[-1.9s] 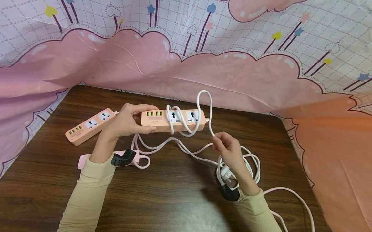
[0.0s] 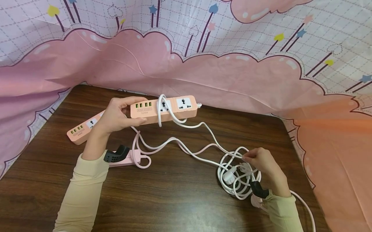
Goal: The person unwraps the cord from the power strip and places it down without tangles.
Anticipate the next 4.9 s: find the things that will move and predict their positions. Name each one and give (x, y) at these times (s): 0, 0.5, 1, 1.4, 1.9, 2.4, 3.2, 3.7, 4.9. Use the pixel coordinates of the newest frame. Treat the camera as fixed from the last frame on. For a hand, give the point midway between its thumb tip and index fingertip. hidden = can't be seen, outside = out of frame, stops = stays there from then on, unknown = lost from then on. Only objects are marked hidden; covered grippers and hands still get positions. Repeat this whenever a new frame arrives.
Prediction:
peach power strip with white cord: (164, 110) (167, 111) (171, 113) (173, 114) (172, 115) (171, 121) (169, 114) (172, 118) (134, 112)
left hand: (149, 112) (153, 113) (156, 114) (158, 115) (158, 115) (157, 119) (155, 115) (157, 118) (124, 115)
right hand: (244, 158) (239, 157) (216, 134) (200, 122) (196, 124) (214, 112) (211, 137) (223, 119) (280, 119)

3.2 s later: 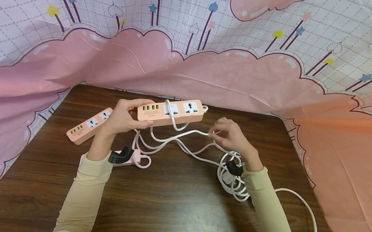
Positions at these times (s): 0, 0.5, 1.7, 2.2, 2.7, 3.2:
peach power strip with white cord: (170, 113) (173, 117) (136, 111) (115, 116) (106, 125) (104, 128)
left hand: (156, 114) (158, 116) (125, 114) (105, 120) (96, 129) (93, 133)
right hand: (212, 135) (223, 117) (280, 117) (277, 124) (259, 128) (248, 135)

